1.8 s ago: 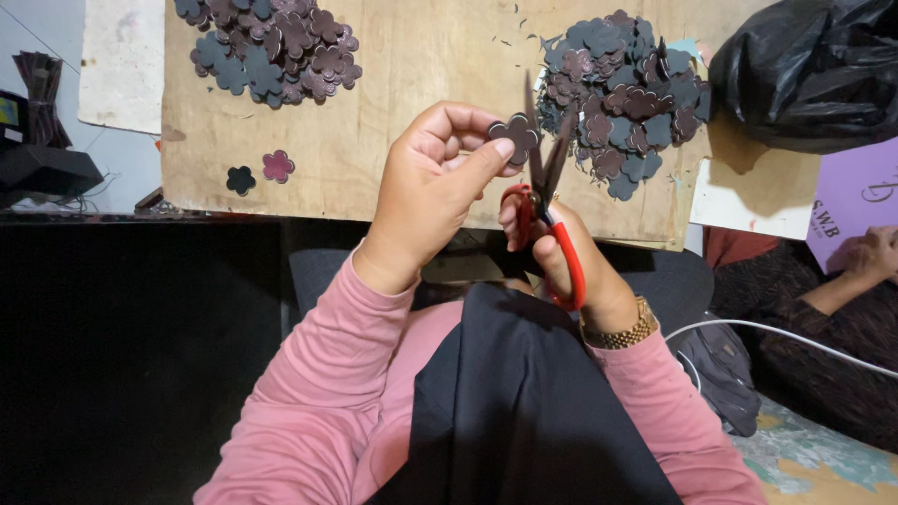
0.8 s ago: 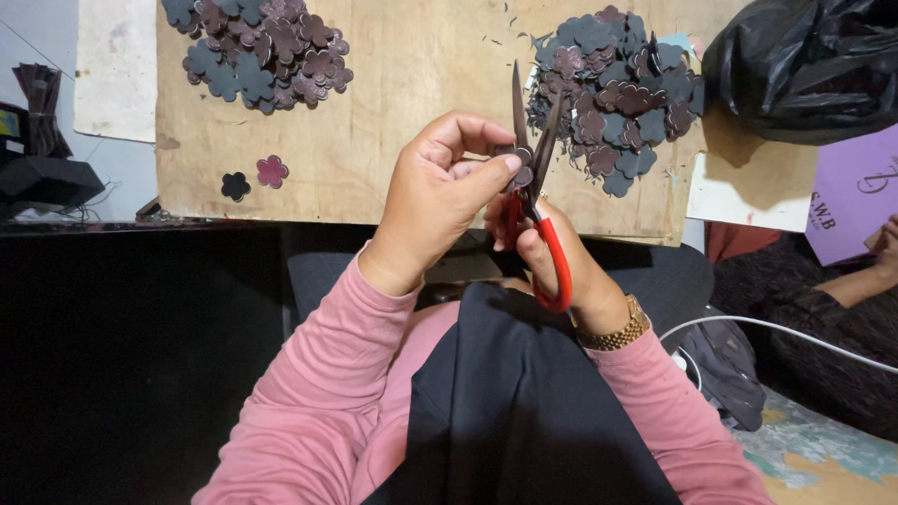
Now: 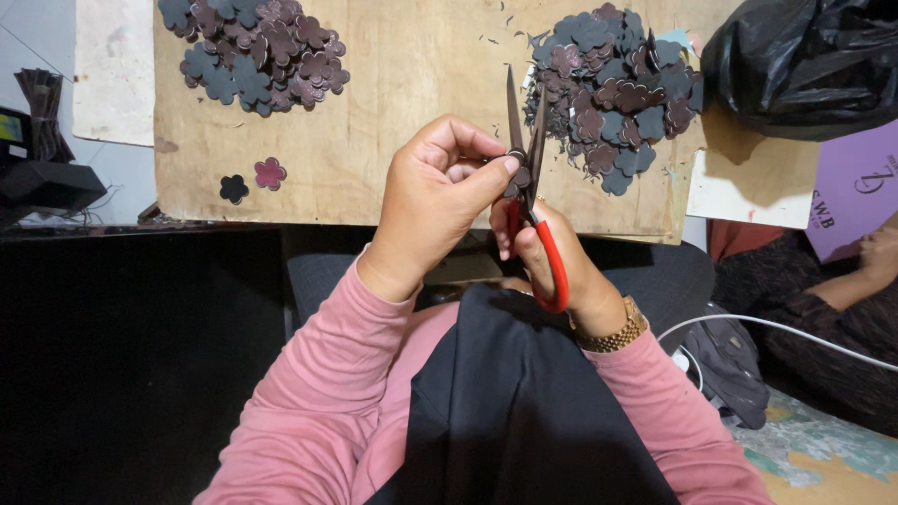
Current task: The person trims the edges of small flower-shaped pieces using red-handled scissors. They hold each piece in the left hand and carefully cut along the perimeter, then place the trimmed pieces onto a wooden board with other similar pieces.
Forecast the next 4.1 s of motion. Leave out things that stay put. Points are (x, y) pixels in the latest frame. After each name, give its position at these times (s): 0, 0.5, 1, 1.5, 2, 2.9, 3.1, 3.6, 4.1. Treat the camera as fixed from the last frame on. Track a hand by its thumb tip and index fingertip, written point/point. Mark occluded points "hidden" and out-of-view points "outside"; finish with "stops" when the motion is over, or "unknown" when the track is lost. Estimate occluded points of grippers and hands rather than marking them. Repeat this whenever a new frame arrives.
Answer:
red-handled scissors: (528, 208) (526, 207) (524, 204) (519, 204) (517, 148) (521, 205) (519, 202) (531, 201) (531, 202)
dark brown flower-shaped piece: (511, 173) (508, 171) (497, 169) (487, 162) (423, 133) (489, 154) (496, 156) (510, 162) (510, 164)
left hand: (508, 163)/(497, 152) (506, 163)/(494, 149) (498, 164)/(485, 136) (494, 157)/(480, 120) (429, 130)/(409, 95) (495, 159)/(487, 147) (499, 157)/(492, 148) (512, 161)/(502, 155) (514, 164)/(503, 160)
right hand: (527, 233)/(498, 231) (525, 232)/(501, 236) (522, 237)/(503, 237) (509, 231)/(507, 238) (488, 181)/(549, 136) (518, 250)/(485, 202) (516, 247)/(481, 206) (528, 236)/(490, 207) (533, 242)/(493, 207)

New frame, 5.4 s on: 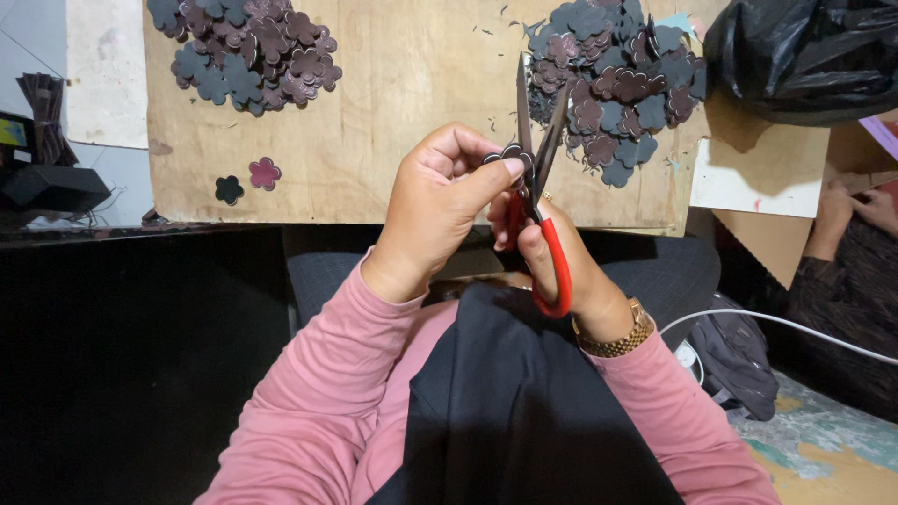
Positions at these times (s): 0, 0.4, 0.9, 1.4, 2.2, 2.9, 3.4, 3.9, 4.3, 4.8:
red-handled scissors: (530, 199) (530, 201) (529, 202) (525, 203) (539, 192) (527, 204) (531, 206) (531, 206) (530, 204) (536, 181)
dark brown flower-shaped piece: (508, 164) (502, 160) (496, 151) (489, 150) (494, 145) (508, 162) (513, 172) (515, 172) (511, 171) (486, 136)
left hand: (512, 164)/(498, 161) (506, 162)/(497, 151) (500, 160)/(491, 139) (495, 156)/(482, 126) (441, 127)/(497, 118) (500, 154)/(500, 143) (514, 169)/(509, 165) (516, 168)/(514, 163) (513, 166)/(510, 159) (493, 149)/(491, 122)
right hand: (536, 237)/(497, 214) (536, 238)/(500, 227) (535, 235)/(506, 234) (527, 237)/(510, 241) (554, 223)/(503, 228) (538, 248)/(492, 225) (545, 249)/(493, 231) (536, 236)/(499, 237) (528, 230)/(502, 233) (529, 196)/(513, 206)

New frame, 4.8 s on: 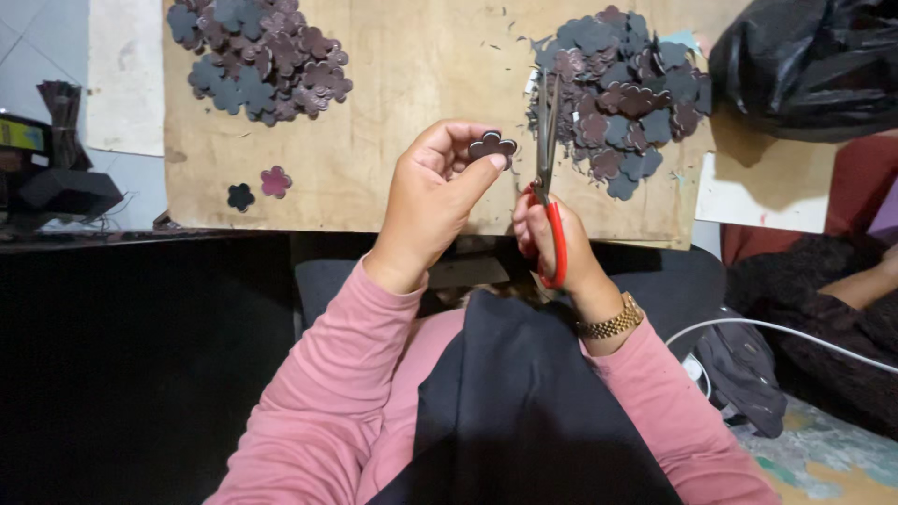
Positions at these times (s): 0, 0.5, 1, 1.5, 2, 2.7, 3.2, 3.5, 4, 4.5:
red-handled scissors: (542, 192) (555, 170) (574, 166) (567, 163) (566, 168) (630, 170) stops
dark brown flower-shaped piece: (492, 149) (469, 139) (441, 167) hidden hidden hidden hidden hidden hidden hidden
left hand: (499, 161)/(498, 135) (416, 127)/(467, 119) (439, 151)/(442, 149) (402, 120)/(316, 76) (376, 68)/(265, 30) (519, 116)/(471, 56) (568, 82)/(555, 54) (564, 80)/(553, 50) (569, 67)/(561, 28) (557, 91)/(539, 55)
right hand: (535, 208)/(518, 217) (559, 178)/(531, 207) (578, 162)/(541, 193) (567, 166)/(532, 197) (547, 175)/(527, 198) (619, 180)/(582, 189) (602, 174)/(572, 188) (600, 174)/(574, 185) stops

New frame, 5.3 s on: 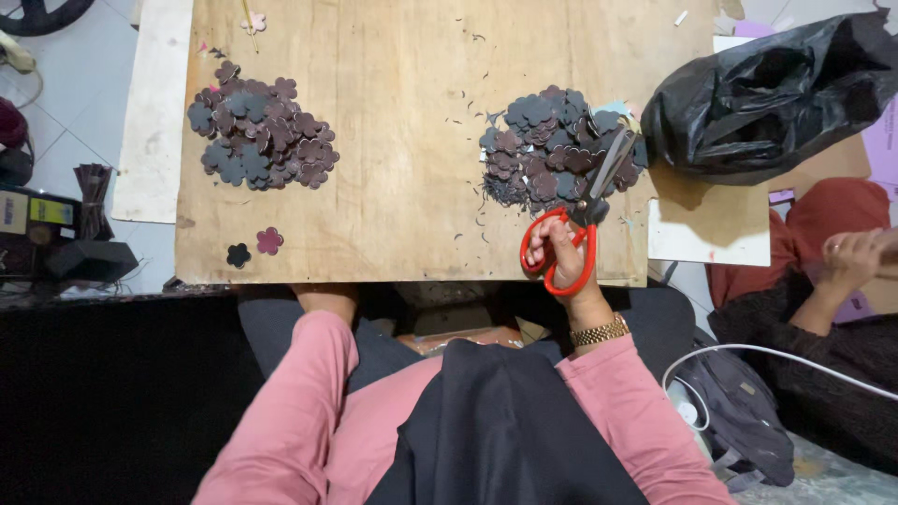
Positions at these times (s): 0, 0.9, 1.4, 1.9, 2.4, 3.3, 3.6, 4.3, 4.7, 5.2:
red-handled scissors: (585, 210) (585, 207) (588, 210) (587, 211) (605, 150) (608, 183) (553, 220) (517, 260) (518, 260) (511, 269)
dark brown flower-shaped piece: hidden hidden (504, 161) (495, 174) (526, 178) (494, 181) (494, 182) (496, 194) (500, 194) (498, 208)
left hand: (351, 252)/(335, 230) (476, 327)/(475, 326) (521, 161)/(498, 142) (500, 161)/(492, 160) (510, 179)/(505, 166) (489, 189)/(485, 179) (484, 187)/(489, 173) (486, 207)/(471, 156) (491, 209)/(490, 183) (487, 222)/(466, 174)
right hand: (556, 214)/(541, 226) (553, 204)/(540, 219) (554, 201)/(537, 218) (552, 205)/(539, 220) (541, 176)/(555, 172) (542, 207)/(550, 214) (510, 261)/(513, 242) (496, 309)/(484, 257) (501, 306)/(485, 254) (499, 317)/(478, 274)

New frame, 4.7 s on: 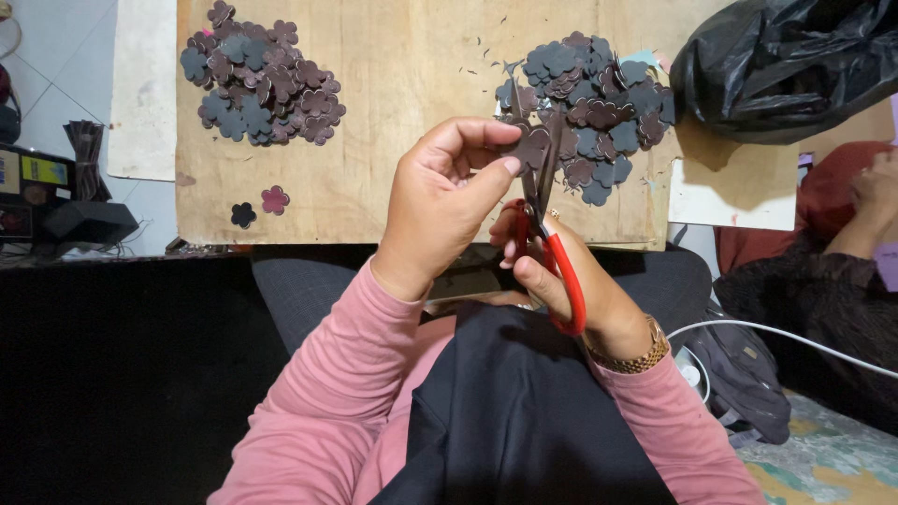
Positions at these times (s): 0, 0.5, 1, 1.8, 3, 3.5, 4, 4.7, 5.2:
dark brown flower-shaped piece: (522, 149) (520, 164) (519, 171) (525, 164) (536, 159) (540, 163) stops
left hand: (511, 166)/(512, 136) (508, 179)/(485, 126) (502, 184)/(477, 129) (513, 179)/(489, 132) (521, 177)/(490, 148) (529, 182)/(495, 152) (523, 182)/(491, 155) (531, 186)/(505, 143) (530, 183)/(501, 146)
right hand: (520, 268)/(501, 215) (519, 278)/(494, 235) (532, 276)/(497, 250) (545, 276)/(497, 250) (559, 280)/(496, 243) (547, 271)/(501, 225) (542, 260)/(510, 240) (552, 284)/(502, 231) (541, 279)/(507, 215)

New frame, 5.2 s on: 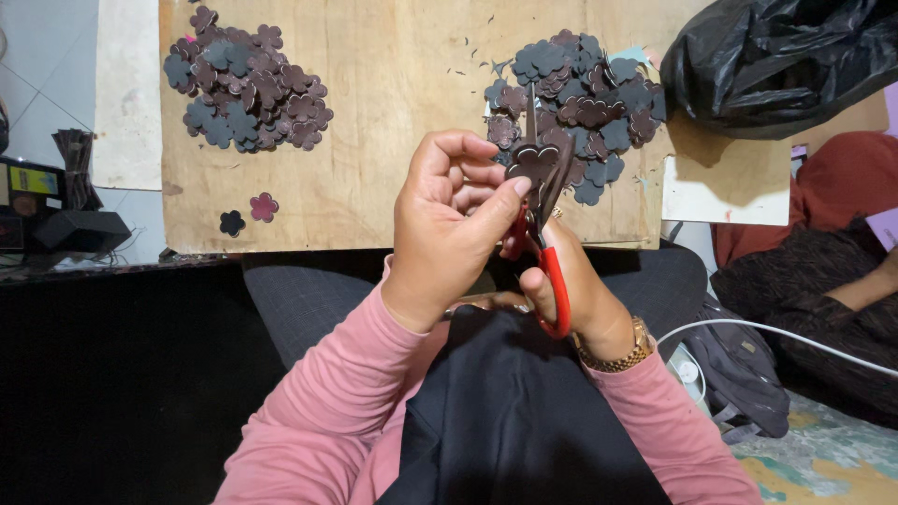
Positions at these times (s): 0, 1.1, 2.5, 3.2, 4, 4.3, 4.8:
red-handled scissors: (536, 226) (529, 223) (519, 215) (514, 222) (514, 222) (521, 216) (513, 229)
dark brown flower-shaped piece: (533, 167) (516, 162) (493, 153) (498, 160) (495, 161) (505, 152) (494, 156)
left hand: (519, 186)/(489, 149) (509, 183)/(495, 137) (487, 169)/(485, 139) (491, 178)/(460, 126) (488, 180)/(456, 130) (499, 177)/(488, 159) (485, 173)/(485, 179)
right hand: (532, 283)/(498, 218) (537, 274)/(501, 243) (487, 268)/(479, 226) (493, 268)/(487, 244) (516, 256)/(488, 246) (519, 244)/(497, 250) (527, 270)/(481, 257)

